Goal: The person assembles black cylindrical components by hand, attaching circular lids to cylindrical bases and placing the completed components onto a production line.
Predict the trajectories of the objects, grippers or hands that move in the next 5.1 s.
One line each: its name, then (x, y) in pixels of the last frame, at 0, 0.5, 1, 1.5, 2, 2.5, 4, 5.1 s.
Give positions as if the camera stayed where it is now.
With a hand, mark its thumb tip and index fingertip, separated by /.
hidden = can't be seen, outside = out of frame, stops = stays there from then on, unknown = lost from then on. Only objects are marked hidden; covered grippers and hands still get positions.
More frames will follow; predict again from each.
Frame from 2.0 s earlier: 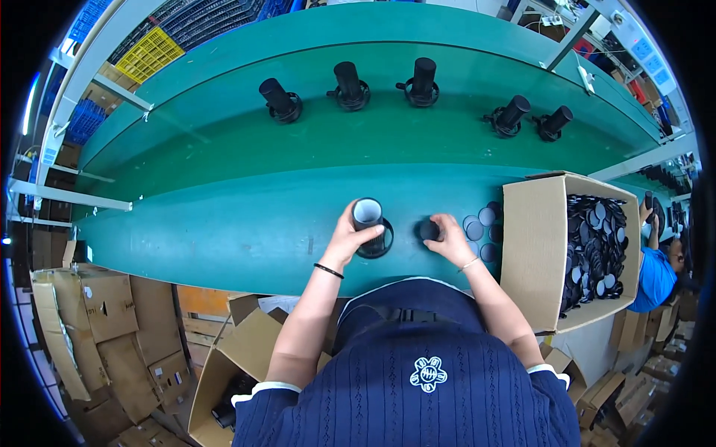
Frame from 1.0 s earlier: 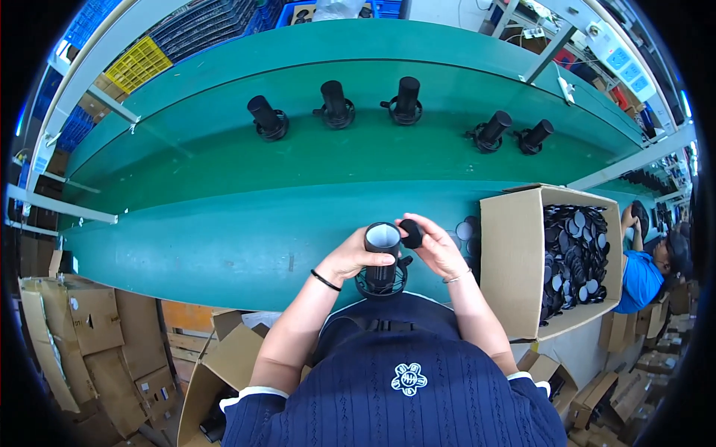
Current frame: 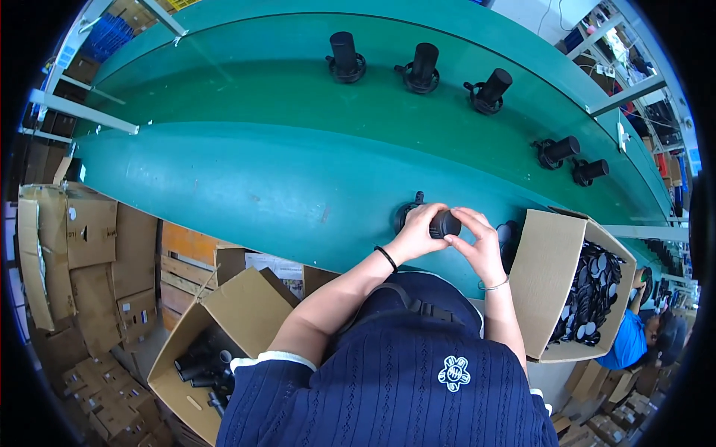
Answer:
black cylindrical base: (425, 221) (425, 221) (424, 222) (423, 222) (415, 223) (413, 220) (305, 76) (305, 76)
round black lid: (449, 223) (446, 223) (444, 221) (443, 222) (429, 228) (422, 224) (297, 57) (297, 57)
right hand: (449, 241)/(453, 214) (450, 242)/(453, 215) (450, 240)/(452, 213) (449, 240)/(450, 212) (435, 229)/(429, 211) (427, 223)/(421, 210) (441, 90)/(446, 56) (436, 233)/(422, 222)

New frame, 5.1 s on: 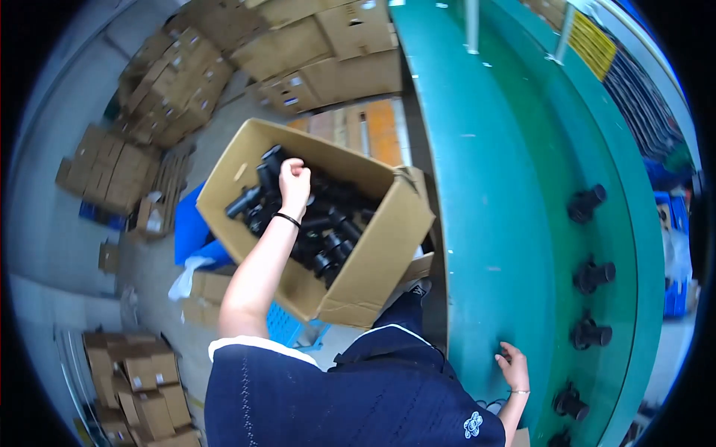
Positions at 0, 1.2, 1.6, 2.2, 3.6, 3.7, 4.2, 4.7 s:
black cylindrical base: hidden (273, 176) (304, 132) (519, 285) (510, 342) (510, 346) (509, 357) (510, 353)
round black lid: hidden hidden hidden hidden (516, 401) (522, 398) (519, 375) (533, 371)
left hand: (305, 170)/(303, 165) (274, 169)/(262, 165) (276, 113)/(277, 98) (540, 261)/(542, 246) (517, 350)/(529, 340) (515, 357)/(528, 347) (505, 372)/(526, 371) (515, 366)/(528, 361)
right hand: (497, 359)/(503, 344) (485, 355)/(488, 345) (473, 269)/(474, 259) (484, 319)/(515, 322) (516, 404)/(519, 401) (521, 405)/(524, 404) (520, 387)/(524, 382) (532, 384)/(540, 363)

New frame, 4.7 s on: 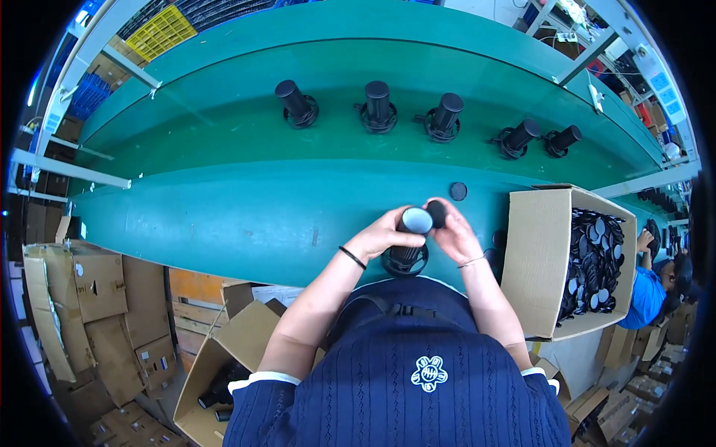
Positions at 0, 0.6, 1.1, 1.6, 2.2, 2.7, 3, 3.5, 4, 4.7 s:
black cylindrical base: (408, 241) (396, 230) (395, 235) (394, 237) (393, 238) (396, 239) (395, 240) (392, 241) (388, 244) (386, 245)
round black lid: (436, 213) (410, 225) (411, 232) (410, 233) (407, 237) (412, 233) (408, 234) (408, 242) (398, 250) (396, 250)
left hand: (424, 240)/(426, 214) (422, 244)/(414, 213) (426, 250)/(417, 218) (423, 254)/(417, 221) (417, 248)/(416, 224) (421, 270)/(415, 223) (421, 269)/(415, 223) (414, 252)/(412, 224) (410, 263)/(406, 220) (410, 268)/(403, 217)
right hand: (452, 218)/(431, 201) (420, 243)/(414, 214) (421, 251)/(416, 222) (420, 253)/(413, 224) (417, 251)/(413, 225) (421, 252)/(419, 219) (422, 256)/(414, 224) (417, 242)/(410, 226) (406, 246)/(397, 237) (408, 254)/(398, 237)

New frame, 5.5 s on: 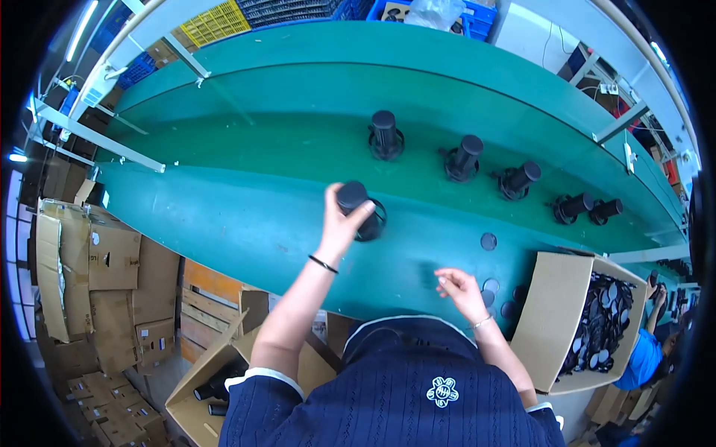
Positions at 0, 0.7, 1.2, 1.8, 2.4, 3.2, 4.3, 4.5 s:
black cylindrical base: (361, 211) (343, 132) stops
round black lid: (351, 194) (334, 115) stops
black cylindrical base: hidden hidden hidden (263, 382) (224, 417) (372, 309) (423, 297) (429, 289)
round black lid: (489, 241) (488, 242) (425, 279) (442, 258) (445, 251) (466, 292) stops
left hand: (372, 207)/(348, 186) (316, 148)/(296, 140) (198, 376)/(191, 374) (269, 386)/(253, 379) (221, 418)/(219, 422) (360, 298)/(361, 267) (447, 306)/(456, 276) (444, 312)/(450, 281)
right hand: (440, 282)/(435, 275) (487, 255)/(491, 233) (428, 277)/(424, 260) (442, 251)/(441, 248) (447, 244)/(444, 243) (477, 277)/(461, 264) (470, 279)/(457, 266) (462, 295)/(466, 270)

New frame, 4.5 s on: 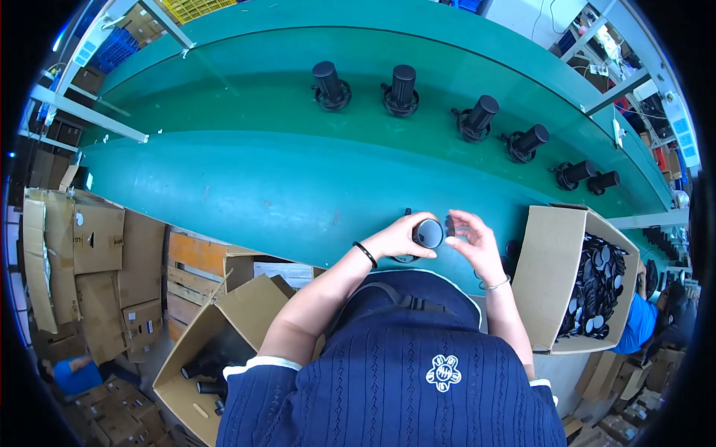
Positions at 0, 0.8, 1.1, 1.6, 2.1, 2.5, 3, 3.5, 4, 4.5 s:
black cylindrical base: (416, 237) (413, 235) (412, 236) (411, 237) (406, 241) (403, 242) (323, 152) (291, 91) (310, 87) (310, 87)
round black lid: (450, 227) (432, 233) (430, 235) (428, 238) (415, 248) (407, 245) (311, 138) (280, 76) (294, 72) (294, 72)
left hand: (433, 260)/(438, 229) (438, 258)/(438, 225) (437, 260)/(438, 226) (429, 264)/(436, 232) (419, 264)/(425, 226) (416, 266)/(422, 223) (338, 159)/(325, 135) (299, 88)/(275, 82) (193, 256)/(194, 254) (243, 402)/(243, 399)
right hand: (451, 239)/(454, 213) (435, 257)/(433, 226) (435, 257)/(433, 228) (430, 261)/(427, 232) (418, 247)/(411, 235) (411, 246)/(405, 234) (408, 218)/(401, 211) (439, 256)/(439, 246) (469, 246)/(485, 227) (458, 216)/(458, 201)

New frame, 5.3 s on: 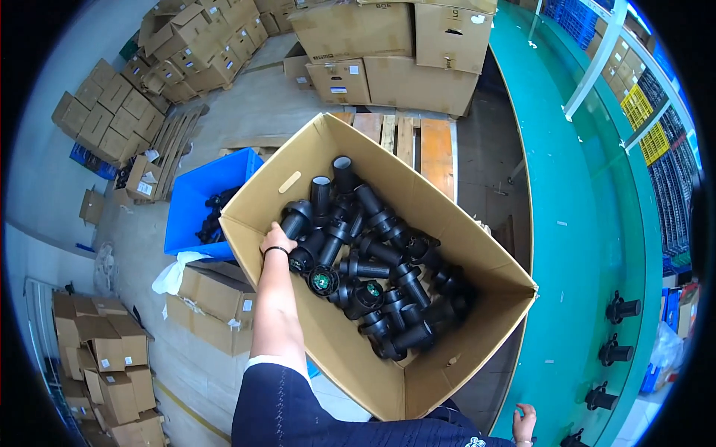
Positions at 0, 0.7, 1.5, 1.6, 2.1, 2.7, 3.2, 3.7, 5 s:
black cylindrical base: (291, 223) (576, 357) (558, 421) (559, 420) (547, 435) (556, 446) (557, 444) (558, 437) (547, 426)
round black lid: hidden (512, 436) (507, 435) (508, 434) outside outside outside outside (546, 435)
left hand: (294, 245)/(282, 235) (568, 310)/(575, 266) (569, 400)/(568, 392) (566, 403)/(566, 394) (530, 436)/(542, 424) outside/(541, 446) outside/(541, 444) (534, 439)/(548, 430) (522, 440)/(537, 430)
right hand: (516, 414)/(519, 407) (498, 434)/(499, 430) (498, 438)/(515, 430) (494, 440)/(513, 431) outside outside/(548, 445) outside/(541, 438) outside/(542, 442) (531, 442)/(549, 433)

